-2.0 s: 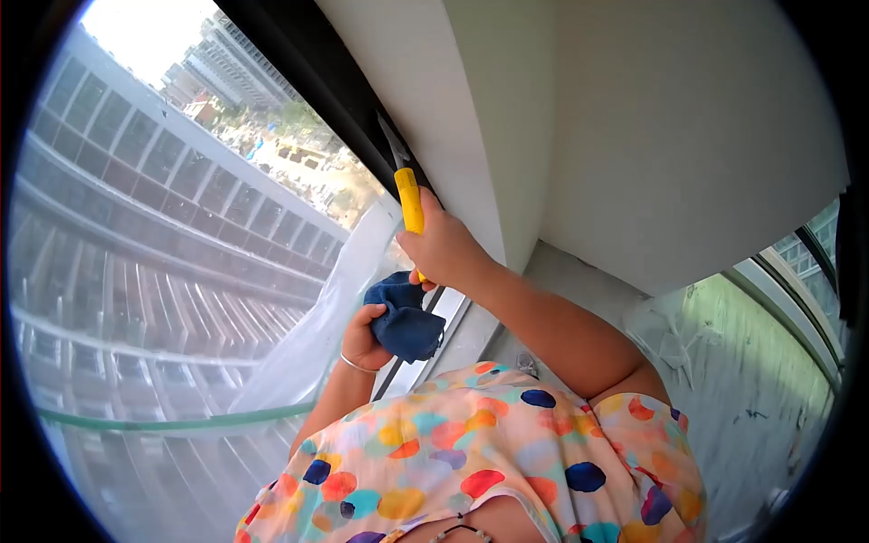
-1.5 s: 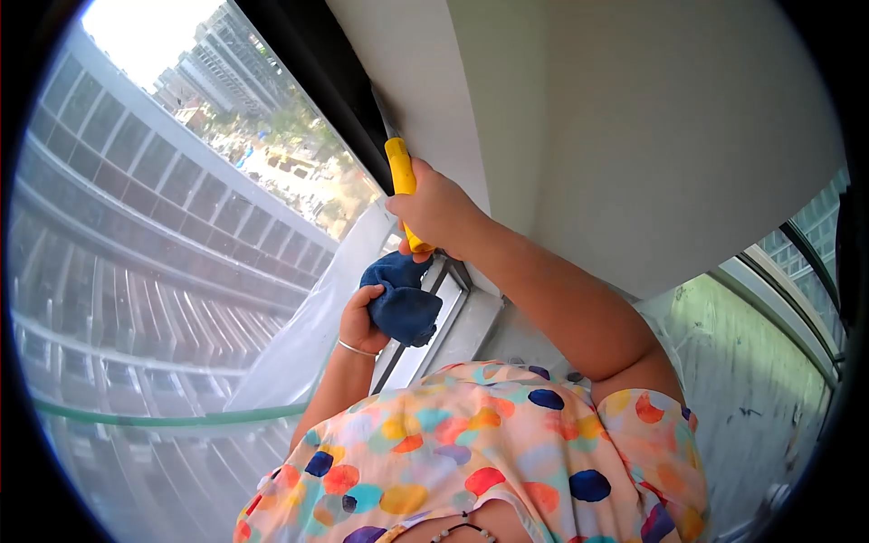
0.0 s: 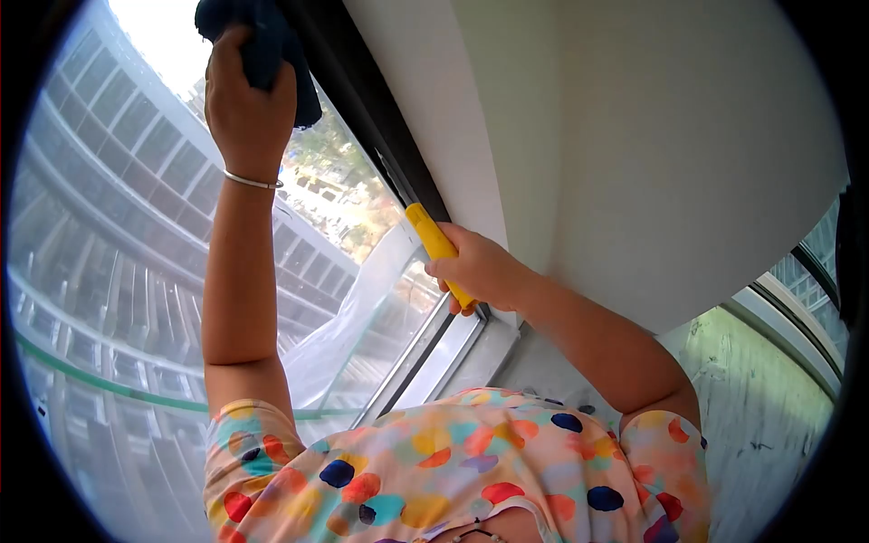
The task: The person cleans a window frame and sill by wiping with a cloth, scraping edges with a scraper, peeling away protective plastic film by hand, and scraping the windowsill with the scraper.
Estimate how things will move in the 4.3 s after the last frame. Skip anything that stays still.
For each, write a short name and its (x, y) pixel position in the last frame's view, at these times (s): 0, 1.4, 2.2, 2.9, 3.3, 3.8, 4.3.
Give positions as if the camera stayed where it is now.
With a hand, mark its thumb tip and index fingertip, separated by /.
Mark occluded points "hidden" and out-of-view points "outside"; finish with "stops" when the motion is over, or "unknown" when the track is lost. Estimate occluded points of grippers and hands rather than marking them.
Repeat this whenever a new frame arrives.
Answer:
yellow-handled scraper: (426, 228) (536, 346) (548, 346) (617, 414) (628, 446) (706, 442) (660, 501)
dark blue cloth: (265, 48) (405, 186) (328, 70) (462, 339) (581, 391) (688, 436) hidden
left hand: (275, 55)/(253, 30) (408, 208)/(415, 201) (326, 93)/(343, 83) (452, 322)/(466, 312) (594, 372)/(587, 371) (702, 415)/(694, 414) (734, 333)/(731, 336)
right hand: (430, 269)/(430, 242) (536, 364)/(536, 354) (549, 365)/(550, 358) (604, 428)/(604, 429) (610, 450)/(608, 448) (695, 442)/(695, 438) (653, 502)/(646, 508)

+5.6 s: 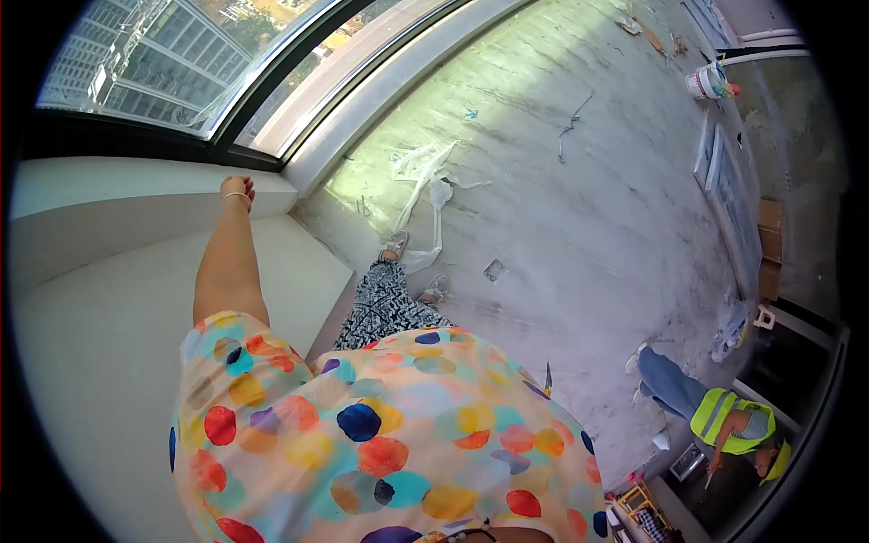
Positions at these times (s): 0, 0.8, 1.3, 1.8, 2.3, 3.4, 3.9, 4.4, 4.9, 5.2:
yellow-handled scraper: (549, 387) (544, 386) (542, 385) (536, 394) hidden (530, 368) (519, 379) (531, 342) (467, 301) (376, 342)
dark blue cloth: hidden hidden (525, 385) (519, 410) hidden (515, 375) (509, 380) (519, 354) (477, 323) (408, 359)
steel wool scrubber: (444, 183) (444, 183) (444, 183) (444, 183) (444, 183) (444, 183) (440, 182) (416, 269) (406, 331) (439, 379)
white plastic film strip: (429, 197) (429, 197) (429, 197) (429, 197) (429, 197) (429, 197) (438, 203) (425, 264) (413, 264) (413, 300)
left hand: (248, 178)/(238, 174) (236, 175)/(217, 174) (231, 168)/(213, 170) (226, 159)/(231, 160) (228, 184)/(210, 184) (390, 252)/(393, 244) (446, 192)/(448, 188) (415, 278)/(404, 266) (403, 347)/(407, 329) (451, 397)/(438, 381)
right hand: (541, 408)/(547, 402) (541, 390)/(548, 384) (529, 405)/(536, 399) (523, 408)/(532, 405) (515, 400)/(525, 394) (526, 391)/(532, 384) (508, 390)/(517, 389) (527, 359)/(534, 357) (488, 325)/(478, 299) (390, 358)/(387, 341)

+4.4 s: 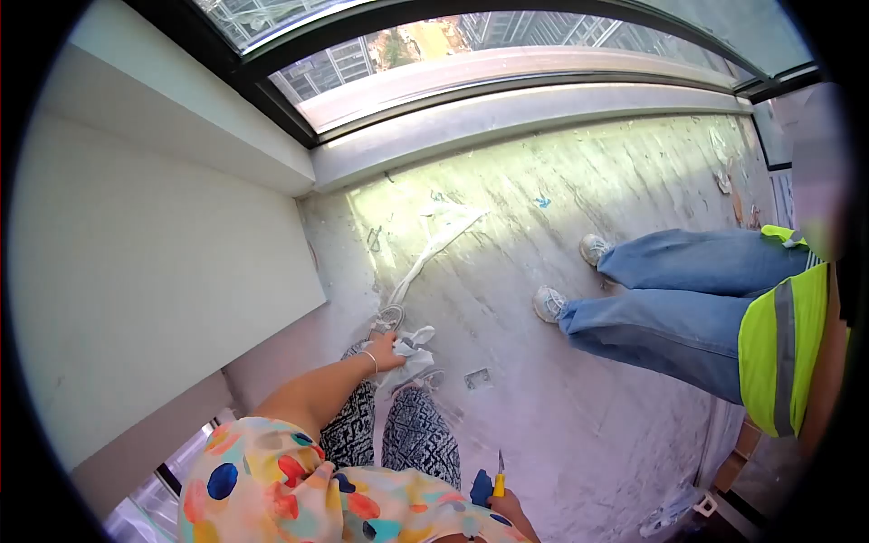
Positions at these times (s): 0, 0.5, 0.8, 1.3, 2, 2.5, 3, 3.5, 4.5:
yellow-handled scraper: (500, 482) (485, 462) (335, 496) (439, 496) (522, 524) outside outside outside (245, 535)
dark blue cloth: (481, 489) (479, 485) (370, 514) (457, 511) outside outside outside outside outside
steel wool scrubber: (405, 346) (367, 436) (382, 498) (390, 530) outside outside outside outside hidden
white plastic film strip: (410, 333) (388, 443) (367, 497) (362, 532) outside (384, 366) stops
left hand: (401, 360)/(394, 337) (359, 465)/(371, 438) (392, 529)/(382, 505) outside/(374, 538) outside outside outside outside unknown
right hand: (487, 499)/(495, 497) (495, 496)/(496, 459) (347, 517)/(351, 489) (450, 516)/(453, 492) (530, 536)/(537, 518) outside outside outside outside/(250, 534)

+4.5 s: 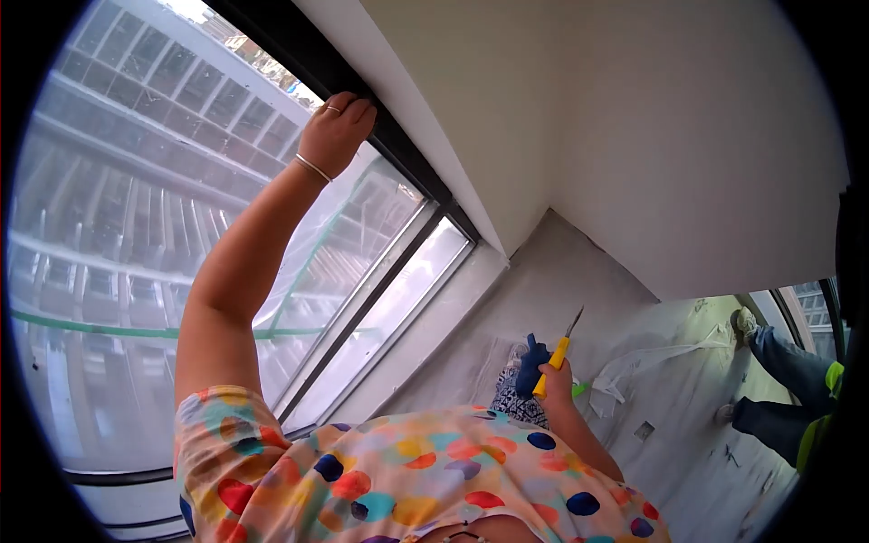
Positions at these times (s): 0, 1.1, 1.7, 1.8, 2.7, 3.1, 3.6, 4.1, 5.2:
yellow-handled scraper: (559, 352) (554, 396) (557, 397) (555, 390) (544, 390) (550, 394) (556, 403) (555, 405) (557, 380)
dark blue cloth: (532, 367) (529, 393) (533, 394) (533, 387) (523, 389) (530, 393) (533, 403) (529, 407) (531, 389)
steel wool scrubber: hidden (384, 144) (400, 170) (423, 192) hidden hidden hidden (423, 195) (337, 154)
left hand: (363, 123)/(373, 108) (381, 136)/(391, 131) (402, 166)/(409, 164) (422, 189)/(426, 188) (443, 214)/(442, 214) (438, 201)/(438, 202) (427, 196)/(430, 196) (423, 190)/(424, 190) (331, 153)/(337, 147)
right hand: (541, 364)/(550, 355) (541, 394)/(548, 392) (544, 395)/(552, 393) (541, 392)/(550, 388) (530, 392)/(539, 390) (536, 395)/(545, 393) (542, 403)/(551, 404) (538, 408)/(547, 408) (540, 390)/(552, 382)

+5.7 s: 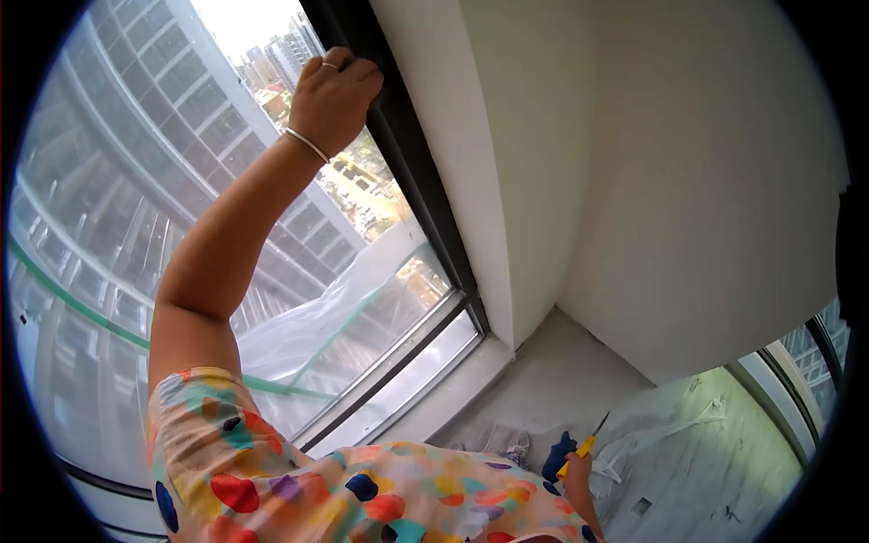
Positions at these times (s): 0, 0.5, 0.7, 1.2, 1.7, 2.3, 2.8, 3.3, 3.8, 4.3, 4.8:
yellow-handled scraper: (585, 445) (594, 434) (597, 427) (614, 434) (636, 424) (639, 419) (615, 401) (507, 326) (538, 365) (626, 373) (606, 353)
dark blue cloth: (558, 457) (569, 440) (572, 434) (607, 449) (615, 437) (625, 422) (592, 412) (490, 342) (470, 357) outside outside
steel wool scrubber: (381, 117) outside (380, 113) (343, 45) outside outside (459, 334) (478, 376) (504, 392) (591, 390) (574, 359)
left hand: (360, 86)/(376, 78) outside (371, 126)/(375, 127) (331, 40)/(339, 40) unknown
right hand: (568, 456)/(579, 452) (576, 446)/(587, 442) (579, 442)/(592, 436) (583, 423)/(592, 419) (584, 401)/(595, 396) (590, 403)/(602, 397) (596, 423)/(608, 410) (506, 369)/(512, 326) (515, 407)/(527, 375) (596, 396)/(613, 379) (575, 367)/(594, 355)

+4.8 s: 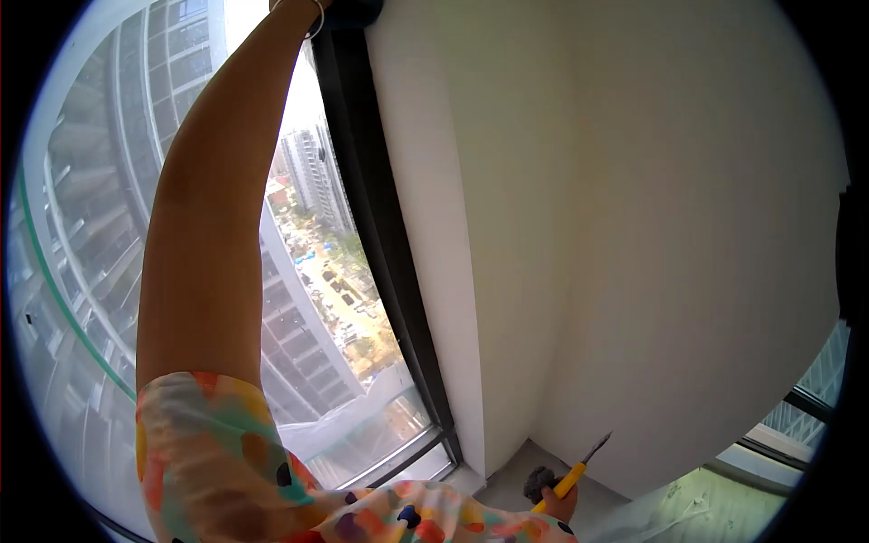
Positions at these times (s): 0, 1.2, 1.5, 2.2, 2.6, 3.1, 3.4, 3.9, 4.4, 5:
yellow-handled scraper: (570, 478) (571, 482) (567, 476) (584, 480) (572, 484) (583, 492) (583, 501) (592, 504) (598, 511) (577, 503)
dark blue cloth: (350, 12) (341, 77) (335, 102) (324, 38) (340, 87) (337, 8) (349, 147) (421, 375) (375, 280) (435, 412)
steel wool scrubber: (540, 485) (539, 491) (537, 488) (553, 492) (541, 496) (555, 498) (554, 507) (563, 513) (569, 519) (547, 519)
left hand: outside (324, 46)/(335, 27) (315, 73)/(335, 40) (303, 22)/outside (324, 61)/(329, 31) outside (327, 108)/(328, 93) (426, 386)/(427, 371) (365, 277)/(343, 265) (435, 415)/(430, 400)
right hand: (541, 491)/(559, 480) (546, 495)/(560, 484) (543, 490)/(559, 479) (560, 492)/(570, 489) (549, 498)/(562, 489) (559, 501)/(574, 492) (560, 509)/(571, 502) (569, 516)/(581, 507) (576, 520)/(585, 515) (552, 518)/(564, 512)

